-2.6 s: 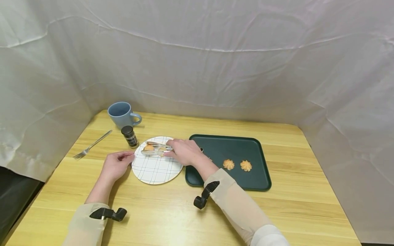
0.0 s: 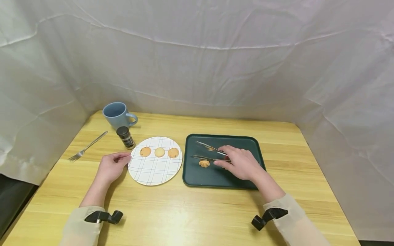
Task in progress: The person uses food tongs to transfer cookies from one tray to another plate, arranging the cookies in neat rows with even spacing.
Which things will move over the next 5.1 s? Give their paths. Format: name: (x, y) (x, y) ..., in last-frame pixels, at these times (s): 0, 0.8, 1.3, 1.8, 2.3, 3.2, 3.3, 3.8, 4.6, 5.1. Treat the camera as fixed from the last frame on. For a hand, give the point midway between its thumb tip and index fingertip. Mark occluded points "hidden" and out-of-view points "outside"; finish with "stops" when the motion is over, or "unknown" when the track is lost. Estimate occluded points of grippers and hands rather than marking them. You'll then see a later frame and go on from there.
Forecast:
metal food tongs: (217, 152) (225, 158) (225, 161) (225, 160) (225, 159) (226, 157) (224, 157) (210, 158) (192, 163) (188, 165)
flower-shaped cookie: (204, 163) (204, 163) (204, 163) (204, 160) (205, 156) (205, 152) (203, 152) (188, 154) (173, 162) (169, 165)
right hand: (217, 156) (225, 162) (225, 164) (225, 164) (224, 163) (226, 160) (225, 159) (211, 160) (193, 166) (190, 168)

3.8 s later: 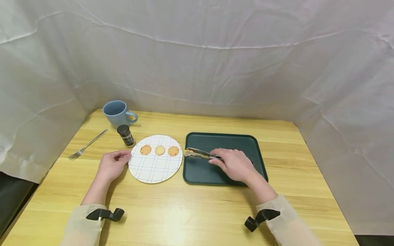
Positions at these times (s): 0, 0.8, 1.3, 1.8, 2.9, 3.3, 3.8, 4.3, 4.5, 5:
metal food tongs: (210, 156) (192, 161) (188, 163) (190, 160) (191, 160) (195, 160) (204, 159) (216, 155) (222, 155) (235, 157)
flower-shaped cookie: (188, 152) (173, 161) (170, 163) (171, 162) (168, 162) (170, 165) stops
right hand: (211, 158) (194, 164) (190, 166) (192, 163) (192, 163) (195, 163) (203, 161) (215, 159) (220, 159) (233, 160)

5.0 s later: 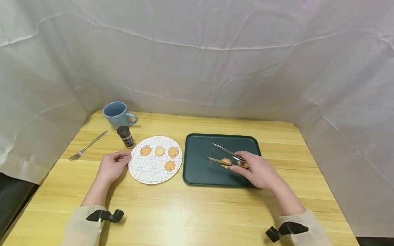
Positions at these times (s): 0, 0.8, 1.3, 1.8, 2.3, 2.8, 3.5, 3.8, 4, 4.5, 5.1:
metal food tongs: (235, 158) (246, 163) (247, 165) (248, 165) (248, 165) (246, 161) (240, 158) (234, 157) (230, 156) (220, 154) (207, 153)
flower-shaped cookie: (226, 163) (226, 163) (226, 163) (226, 163) (225, 162) (224, 158) (217, 155) (211, 155) (207, 154) (196, 153) (183, 153)
right hand: (233, 161) (245, 166) (247, 167) (248, 168) (248, 167) (246, 164) (239, 162) (234, 161) (230, 160) (219, 159) (206, 157)

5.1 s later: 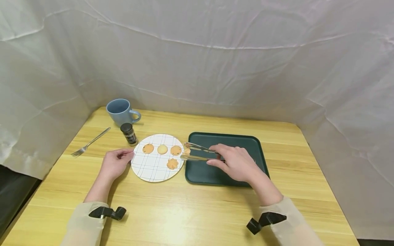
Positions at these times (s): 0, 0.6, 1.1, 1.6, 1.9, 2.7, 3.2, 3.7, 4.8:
metal food tongs: (210, 152) (196, 153) (184, 154) (177, 156) (178, 157) (178, 158) (180, 158) (187, 156) (232, 154)
flower-shaped cookie: (187, 152) (174, 154) (163, 156) (157, 159) (158, 161) stops
right hand: (210, 156) (196, 157) (185, 158) (177, 159) (179, 160) (179, 161) (180, 161) (189, 160) (230, 157)

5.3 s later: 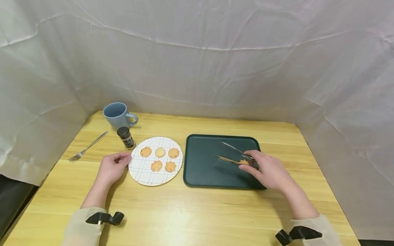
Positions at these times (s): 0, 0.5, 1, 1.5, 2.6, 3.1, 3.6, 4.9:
metal food tongs: (245, 157) (257, 161) (263, 166) (265, 167) (265, 167) (261, 166) (256, 162) (233, 155)
flower-shaped cookie: (244, 163) (244, 163) (244, 163) (244, 163) (244, 162) (240, 160) (233, 158) (211, 153)
right hand: (243, 161) (255, 165) (261, 169) (263, 171) (264, 169) (261, 167) (254, 166) (232, 160)

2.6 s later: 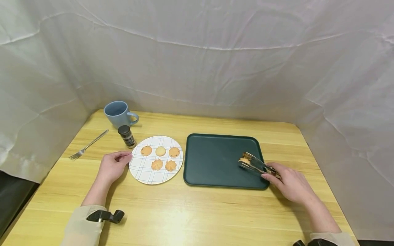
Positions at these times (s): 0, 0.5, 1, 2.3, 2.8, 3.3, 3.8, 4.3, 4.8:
metal food tongs: (265, 167) (262, 165) (256, 162) (234, 155) (223, 153) (215, 152) (206, 151) (198, 152) (190, 152)
flower-shaped cookie: (244, 162) (240, 160) (234, 157) (211, 153) (201, 152) (194, 151) (184, 151) (178, 153) (169, 154)
right hand: (265, 169) (261, 167) (254, 166) (232, 160) (222, 158) (215, 156) (205, 156) (199, 156) (190, 156)

